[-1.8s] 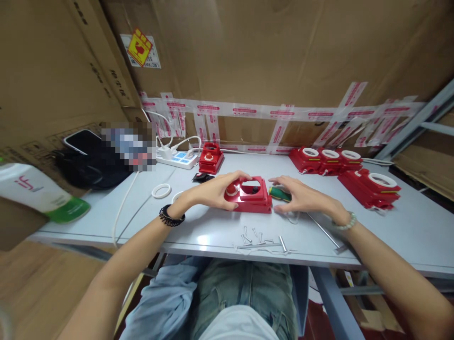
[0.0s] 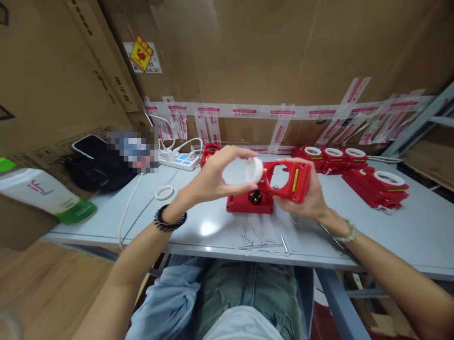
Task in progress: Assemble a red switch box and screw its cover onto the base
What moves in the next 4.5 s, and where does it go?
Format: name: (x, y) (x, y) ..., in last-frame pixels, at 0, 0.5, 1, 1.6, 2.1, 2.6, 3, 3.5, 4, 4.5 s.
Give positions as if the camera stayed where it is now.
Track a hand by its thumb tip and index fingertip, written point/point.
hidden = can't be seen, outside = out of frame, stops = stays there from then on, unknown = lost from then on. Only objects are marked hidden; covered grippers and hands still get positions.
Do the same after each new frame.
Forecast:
red switch box cover: (284, 179) (283, 190) (284, 192) (285, 191) (284, 187) (283, 190) (280, 191) (280, 194) (282, 194) (281, 206)
white plastic ring: (250, 171) (267, 187) (265, 188) (265, 188) (266, 183) (266, 185) (265, 187) (264, 191) (267, 191) (270, 190)
left hand: (257, 188)/(256, 158) (274, 211)/(274, 173) (274, 212)/(274, 173) (272, 213)/(278, 174) (272, 211)/(279, 166) (270, 203)/(280, 169) (273, 207)/(275, 168) (268, 205)/(271, 178) (262, 205)/(282, 188) (265, 207)/(285, 183)
right hand: (272, 199)/(287, 163) (268, 209)/(282, 169) (267, 213)/(283, 169) (267, 214)/(283, 170) (268, 208)/(283, 168) (267, 209)/(282, 169) (266, 211)/(282, 170) (265, 212)/(281, 174) (266, 216)/(278, 178) (289, 201)/(271, 197)

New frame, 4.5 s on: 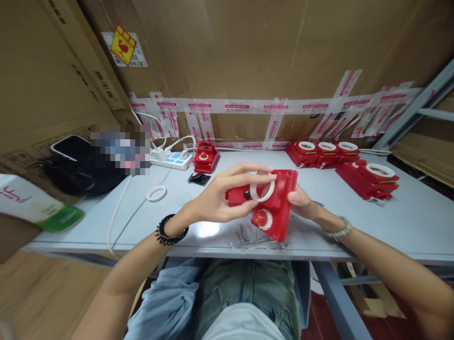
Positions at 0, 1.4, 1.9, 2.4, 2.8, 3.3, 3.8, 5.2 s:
red switch box cover: (275, 203) hidden (290, 191) (274, 172) (260, 182) (271, 161) (268, 165) (274, 160)
white plastic ring: (262, 188) (266, 191) (270, 183) (284, 161) (273, 174) (285, 158) (282, 161) (287, 156)
black square switch part with pink center: (194, 178) (194, 178) (194, 178) (194, 178) (194, 178) (197, 175) (194, 170) (250, 183)
left hand: (259, 205)/(278, 180) (261, 201)/(283, 185) (260, 197)/(281, 177) (260, 198)/(259, 155) (242, 196)/(243, 158) (203, 174)/(196, 172) (200, 176)/(196, 165) (263, 187)/(248, 179)

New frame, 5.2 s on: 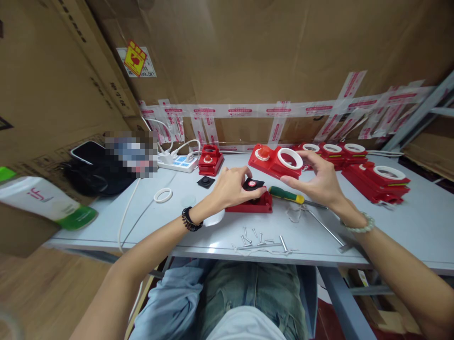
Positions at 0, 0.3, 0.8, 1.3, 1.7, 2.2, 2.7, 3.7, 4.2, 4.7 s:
clear round disc: hidden hidden hidden hidden hidden hidden hidden (188, 200) (208, 186) (251, 183)
left hand: (266, 189)/(251, 181) (267, 191)/(254, 182) (261, 197)/(258, 185) (255, 196)/(258, 188) (257, 196)/(258, 188) (257, 196)/(258, 188) (257, 196)/(257, 189) (192, 206)/(190, 194) (214, 195)/(214, 183) (257, 190)/(255, 181)

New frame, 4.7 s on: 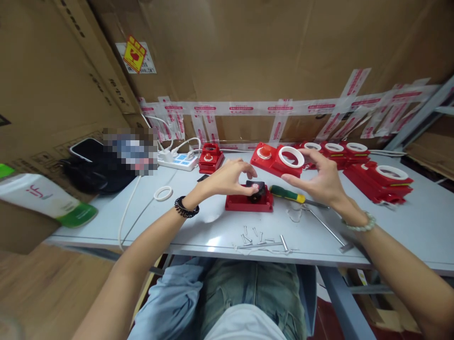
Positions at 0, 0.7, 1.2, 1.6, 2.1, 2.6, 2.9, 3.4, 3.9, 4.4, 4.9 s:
red switch box cover: (278, 160) (278, 161) (277, 162) (275, 161) (275, 161) (274, 162) (275, 161) (275, 162) (258, 174) (249, 183) (249, 187)
white plastic ring: (291, 157) (290, 157) (290, 158) (288, 158) (288, 158) (287, 159) (288, 158) (288, 159) (269, 168) (257, 177) (258, 182)
left hand: (258, 189)/(255, 180) (257, 192)/(257, 183) (249, 187)/(250, 176) (246, 187)/(246, 177) (254, 191)/(253, 182) (253, 191)/(253, 181) (217, 170)/(216, 168) (210, 177)/(206, 173) (227, 175)/(226, 153) (253, 197)/(253, 169) (252, 200)/(252, 174)
right hand: (281, 175)/(291, 155) (280, 176)/(291, 154) (280, 176)/(289, 154) (279, 177)/(288, 155) (278, 177)/(288, 156) (279, 178)/(288, 155) (279, 177)/(288, 155) (279, 178)/(287, 155) (267, 186)/(268, 160) (258, 196)/(254, 171) (259, 204)/(255, 186)

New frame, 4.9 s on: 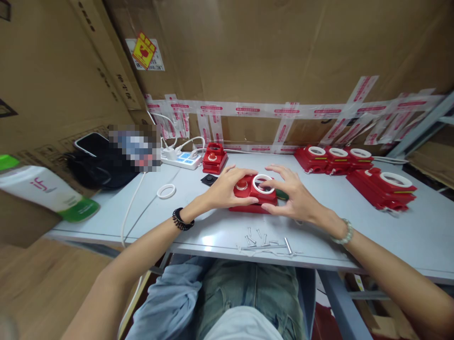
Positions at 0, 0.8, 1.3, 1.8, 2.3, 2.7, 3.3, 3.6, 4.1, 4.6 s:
green and yellow screwdriver: (282, 195) (282, 195) (282, 195) (282, 195) (282, 195) (282, 195) (282, 195) (282, 195) (282, 195) (294, 195)
left hand: (257, 202)/(258, 176) (256, 203)/(256, 177) (257, 205)/(257, 180) (257, 207)/(257, 183) (257, 205)/(257, 182) (257, 207)/(258, 184) (259, 211)/(257, 186) (260, 210)/(256, 186) (259, 211)/(247, 189) (256, 212)/(249, 192)
right hand: (263, 205)/(260, 188) (264, 206)/(261, 190) (266, 204)/(260, 191) (265, 204)/(259, 189) (266, 203)/(259, 190) (266, 205)/(258, 190) (266, 209)/(261, 191) (265, 210)/(264, 177) (290, 191)/(289, 177) (289, 199)/(291, 196)

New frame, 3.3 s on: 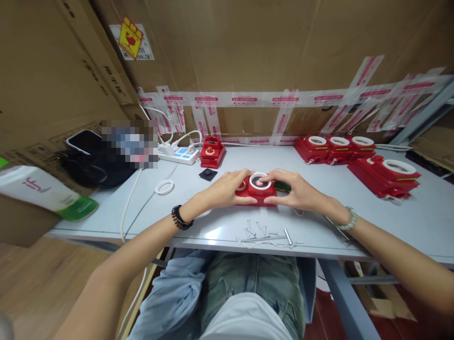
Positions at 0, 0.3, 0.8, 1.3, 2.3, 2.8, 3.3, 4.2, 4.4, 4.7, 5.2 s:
green and yellow screwdriver: (283, 187) (283, 187) (283, 187) (294, 186) (277, 186) (286, 180) (291, 178) (291, 179) (286, 181) (290, 180) (298, 174)
small silver screw: hidden hidden hidden hidden (258, 224) (260, 222) (264, 215) (267, 212) (268, 214) (264, 216) (266, 209)
left hand: (259, 203)/(256, 178) (259, 202)/(255, 178) (258, 203)/(246, 182) (256, 205)/(249, 184) (255, 202)/(250, 183) (256, 203)/(251, 182) (258, 202)/(262, 179) stops
right hand: (265, 201)/(260, 183) (265, 202)/(263, 169) (290, 182)/(289, 168) (289, 190)/(291, 187) (265, 182)/(276, 183) (277, 173)/(286, 175) (278, 171)/(292, 174) (276, 177)/(292, 181) (273, 181)/(289, 184) (276, 177)/(292, 180) (285, 169)/(300, 171)

